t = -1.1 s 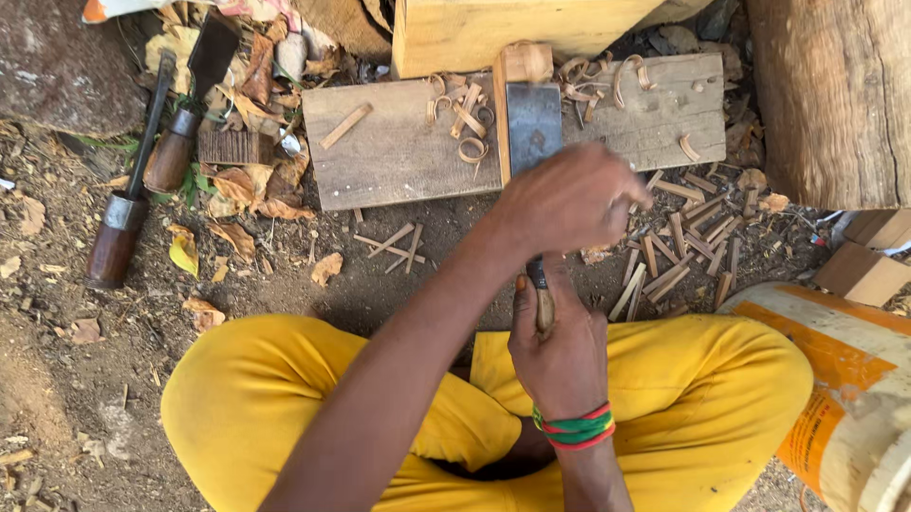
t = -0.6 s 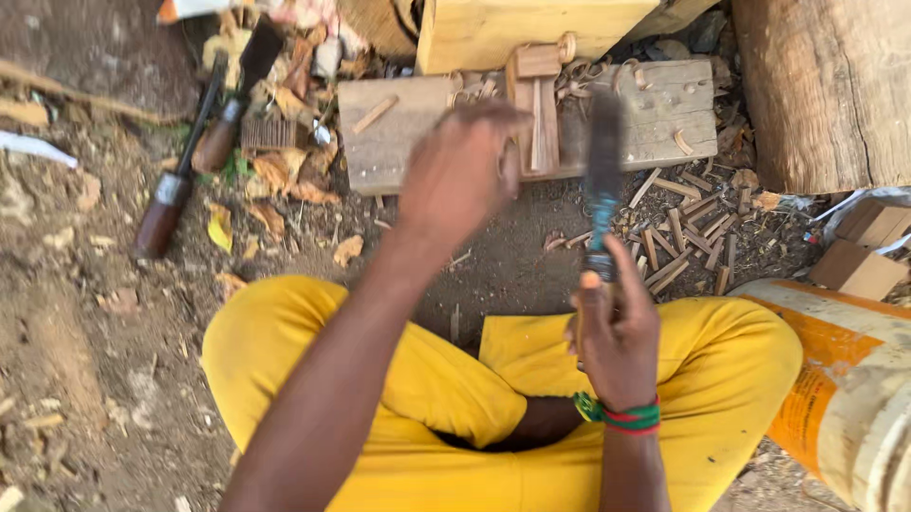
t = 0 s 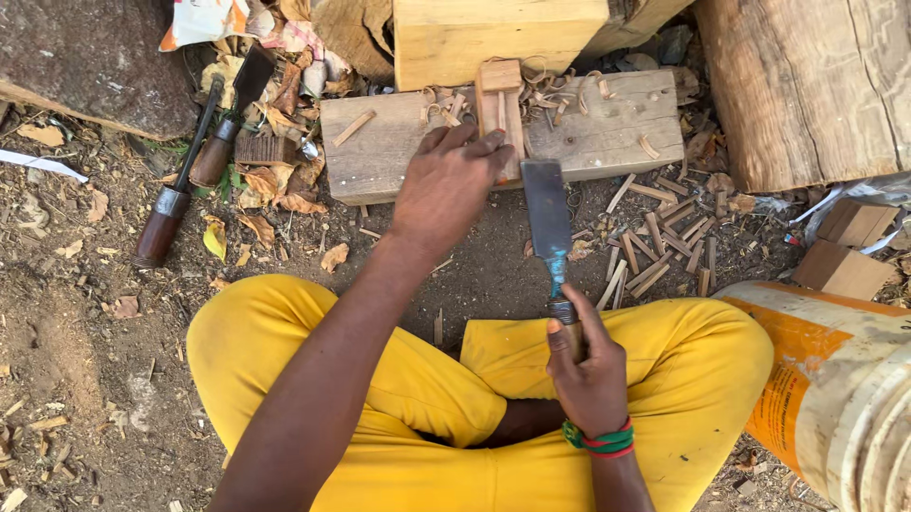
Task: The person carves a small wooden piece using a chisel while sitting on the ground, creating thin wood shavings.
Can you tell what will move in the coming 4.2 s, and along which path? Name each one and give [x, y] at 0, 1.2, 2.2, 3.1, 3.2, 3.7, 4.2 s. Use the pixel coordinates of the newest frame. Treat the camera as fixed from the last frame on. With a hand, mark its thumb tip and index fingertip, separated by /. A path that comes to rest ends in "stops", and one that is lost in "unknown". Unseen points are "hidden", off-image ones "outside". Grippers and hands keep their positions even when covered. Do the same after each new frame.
wide flat chisel with blue neck: [557, 270] [556, 263] [536, 269] [530, 268] [529, 266] [519, 258] [506, 222]
small thin wooden stick: [503, 121] [501, 122] [500, 113] [496, 113] [496, 112] [487, 106] [487, 106]
left hand: [473, 173]/[504, 152] [483, 171]/[497, 154] [482, 176]/[501, 143] [482, 174]/[499, 142] [483, 173]/[500, 142] [524, 250]/[521, 214] [507, 198]/[512, 170]
right hand: [549, 324]/[563, 287] [550, 320]/[563, 286] [529, 335]/[544, 295] [526, 331]/[540, 291] [526, 329]/[538, 288] [519, 330]/[537, 284] [495, 284]/[512, 240]

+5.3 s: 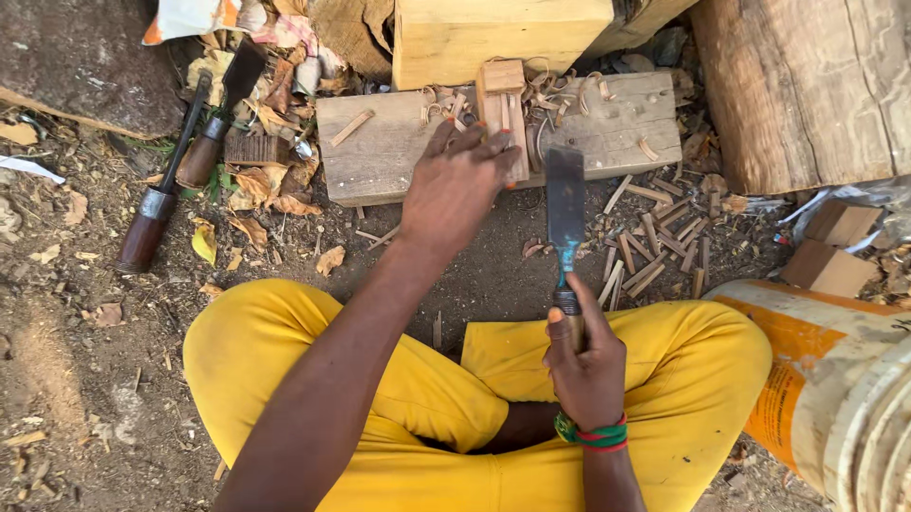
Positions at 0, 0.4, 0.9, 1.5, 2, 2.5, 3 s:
wide flat chisel with blue neck: [567, 256] [550, 262] [553, 276] [530, 268] [516, 222] [589, 259] [572, 283]
left hand: [486, 180]/[511, 154] [492, 177]/[505, 155] [470, 178]/[508, 153] [479, 180]/[506, 143] [515, 189]/[510, 168] [464, 149]/[499, 108] [497, 128]/[501, 101]
right hand: [551, 315]/[568, 277] [539, 323]/[554, 281] [546, 340]/[560, 301] [520, 337]/[536, 286] [505, 284]/[525, 241] [573, 311]/[585, 269] [558, 333]/[574, 294]

